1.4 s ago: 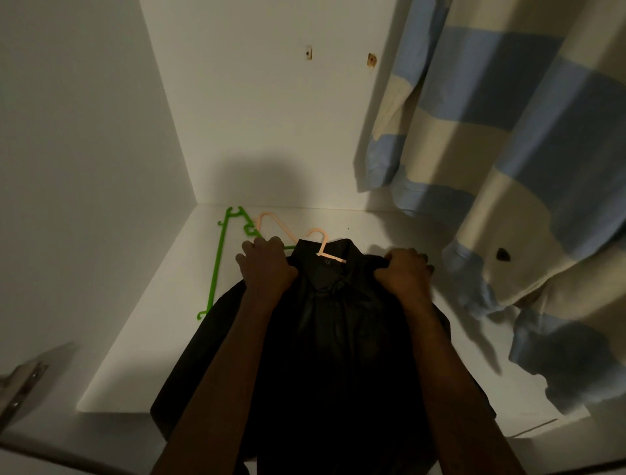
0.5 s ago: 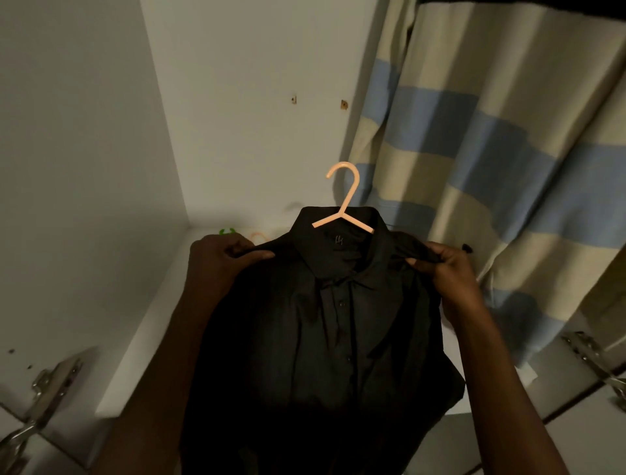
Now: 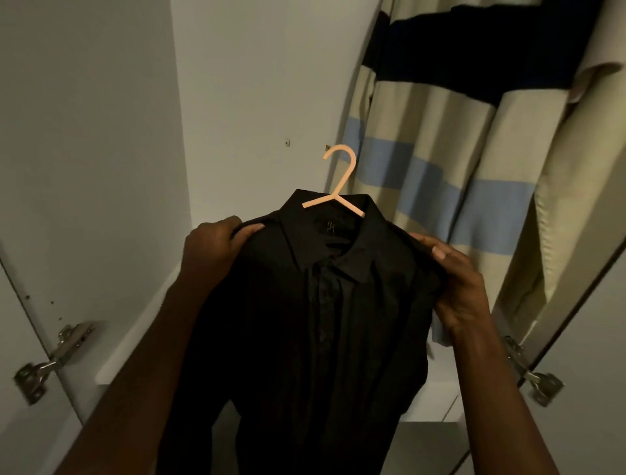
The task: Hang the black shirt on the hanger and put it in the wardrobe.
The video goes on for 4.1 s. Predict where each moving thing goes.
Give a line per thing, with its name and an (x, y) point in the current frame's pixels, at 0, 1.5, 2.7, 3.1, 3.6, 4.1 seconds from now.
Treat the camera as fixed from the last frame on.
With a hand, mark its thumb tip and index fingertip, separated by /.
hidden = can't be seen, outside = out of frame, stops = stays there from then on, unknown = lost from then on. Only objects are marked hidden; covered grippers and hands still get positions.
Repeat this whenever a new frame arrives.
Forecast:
black button-up shirt: (318, 348) (320, 371) (336, 330) (321, 320) (311, 321) (328, 229)
peach plastic hanger: (335, 196) (370, 138) (386, 69) (360, 57) (340, 66) outside
left hand: (257, 222)/(238, 242) (239, 233)/(176, 218) (218, 160)/(227, 151) (212, 150)/(206, 147) (219, 158)/(217, 151) (263, 62)/(241, 88)
right hand: (421, 256)/(413, 241) (488, 240)/(470, 246) (541, 193)/(521, 188) (543, 180)/(520, 162) (530, 172)/(505, 168) (571, 37)/(555, 38)

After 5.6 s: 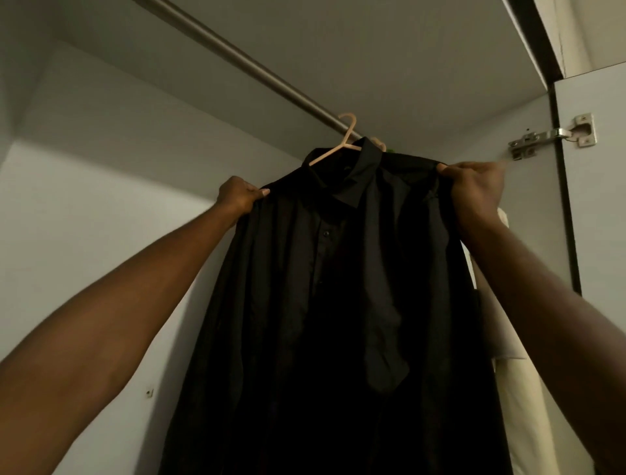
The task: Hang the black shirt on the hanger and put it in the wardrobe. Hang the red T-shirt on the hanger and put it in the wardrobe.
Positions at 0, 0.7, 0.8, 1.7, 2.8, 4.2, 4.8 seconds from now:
black button-up shirt: (342, 328) (337, 353) (333, 356) (339, 356) (352, 386) (352, 386) hidden
peach plastic hanger: (343, 144) (346, 153) (347, 154) (349, 160) (372, 169) hidden hidden
left hand: (270, 192)/(260, 203) (278, 237)/(267, 202) (288, 244)/(277, 205) (345, 195)/(317, 167) (377, 262)/(352, 220) unknown
right hand: (437, 167)/(438, 170) (430, 192)/(434, 197) (429, 192)/(433, 197) (427, 199)/(427, 198) (451, 276)/(468, 243) unknown

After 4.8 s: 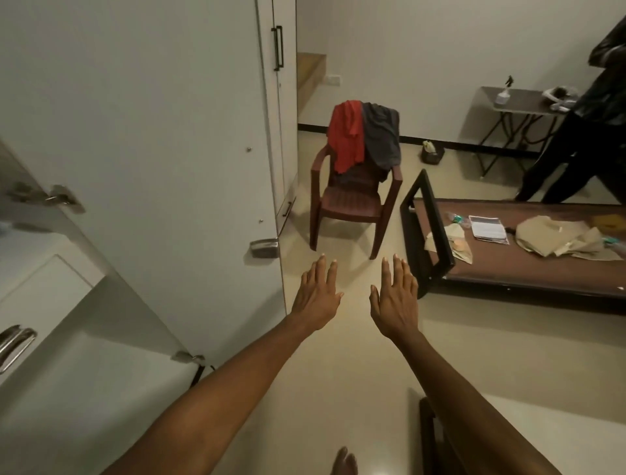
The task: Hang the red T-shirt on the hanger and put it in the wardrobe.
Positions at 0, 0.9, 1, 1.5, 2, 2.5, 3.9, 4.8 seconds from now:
red T-shirt: (345, 135) (345, 135) (345, 135) (345, 135) (345, 135) (346, 129) (347, 120) (312, 183)
left hand: (343, 293)/(333, 260) (369, 207)/(356, 191) (371, 196)/(358, 181) (372, 150)/(362, 142) (367, 116)/(358, 114) (348, 106)/(340, 111) (360, 86)/(359, 91) (319, 146)/(309, 148)
right hand: (374, 287)/(388, 262) (398, 204)/(408, 191) (398, 192)/(407, 180) (393, 155)/(401, 146) (382, 125)/(387, 119) (357, 115)/(361, 112) (364, 88)/(361, 92) (322, 144)/(319, 148)

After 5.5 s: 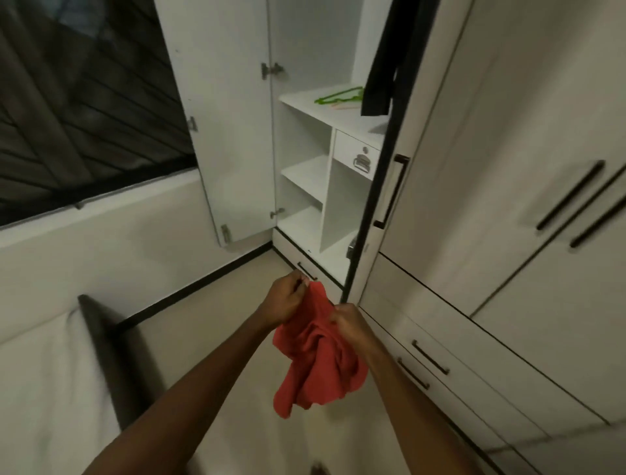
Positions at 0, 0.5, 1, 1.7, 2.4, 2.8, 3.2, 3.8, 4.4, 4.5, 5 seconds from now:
red T-shirt: (318, 353) (259, 247) (261, 185) (298, 133) (319, 125) (333, 119) (340, 116) (339, 120) (335, 116) (331, 117) (328, 121)
left hand: (302, 276)/(299, 285) (233, 173)/(233, 178) (229, 109)/(230, 115) (280, 90)/(276, 97) (343, 56)/(340, 63) (347, 41)/(348, 43) (334, 41)/(329, 42) (323, 44)/(311, 52) (320, 42)/(308, 42) (319, 38)/(306, 42) (312, 42)/(305, 49)
right hand: (324, 313)/(323, 321) (290, 205)/(289, 212) (287, 162)/(289, 165) (319, 68)/(315, 68) (348, 54)/(351, 59) (338, 95)/(341, 92) (370, 67)/(366, 59) (365, 60)/(363, 67) (370, 52)/(368, 66) (369, 48)/(367, 67) (374, 58)/(378, 64)

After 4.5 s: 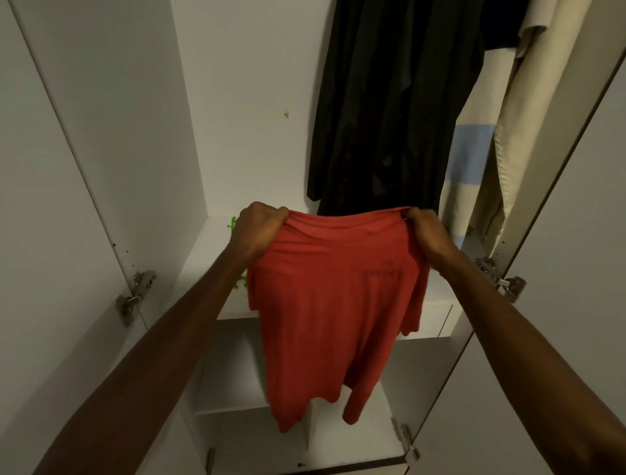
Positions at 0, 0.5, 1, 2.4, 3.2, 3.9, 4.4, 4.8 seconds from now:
red T-shirt: (331, 304) (322, 311) (303, 298) (288, 307) (289, 301) (290, 294) (292, 293) (287, 288)
peach plastic hanger: (274, 266) (274, 266) (274, 266) (274, 266) (274, 266) (267, 185) (260, 155) (269, 174)
left hand: (283, 212)/(269, 229) (276, 224)/(261, 237) (270, 261)/(232, 247) (222, 247)/(220, 240) (243, 244)/(242, 247) (239, 239)/(234, 246) (245, 242)/(239, 248) (263, 229)/(260, 230)
right hand: (407, 207)/(397, 229) (403, 214)/(410, 219) (386, 200)/(388, 227) (312, 236)/(316, 231) (313, 237)/(321, 226) (314, 173)/(310, 177) (318, 152)/(312, 154) (323, 176)/(316, 176)

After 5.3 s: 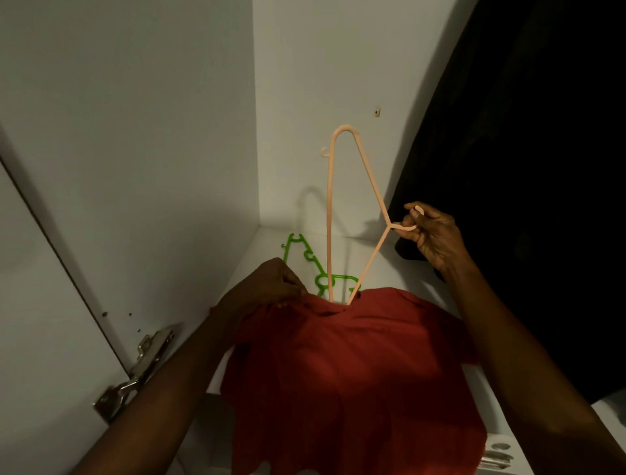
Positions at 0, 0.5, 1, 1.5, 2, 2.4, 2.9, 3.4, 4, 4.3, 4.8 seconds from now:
red T-shirt: (352, 382) (355, 384) (355, 384) (357, 383) (347, 367) (352, 368) (360, 379) (354, 386) (358, 386) (355, 389) (355, 403)
peach plastic hanger: (357, 220) (367, 206) (384, 186) (352, 233) (362, 253) (394, 260) (397, 285) (352, 282) (364, 277) (356, 279) (373, 272)
left hand: (304, 293)/(307, 293) (307, 278)/(310, 280) (297, 275)/(298, 277) (302, 260)/(305, 263) (313, 231)/(316, 237) (306, 247)/(304, 252) (328, 239)/(341, 240) (318, 260)/(315, 262) (325, 317)/(315, 305) (305, 319)/(297, 309) (365, 282)/(349, 277)
right hand: (410, 215)/(402, 210) (418, 207)/(412, 202) (427, 202)/(424, 196) (405, 223)/(397, 220) (415, 216)/(406, 213) (442, 226)/(437, 225) (402, 237)/(392, 242) (351, 246)/(353, 249) (381, 252)/(374, 250) (402, 325)/(403, 319) (433, 305)/(437, 307)

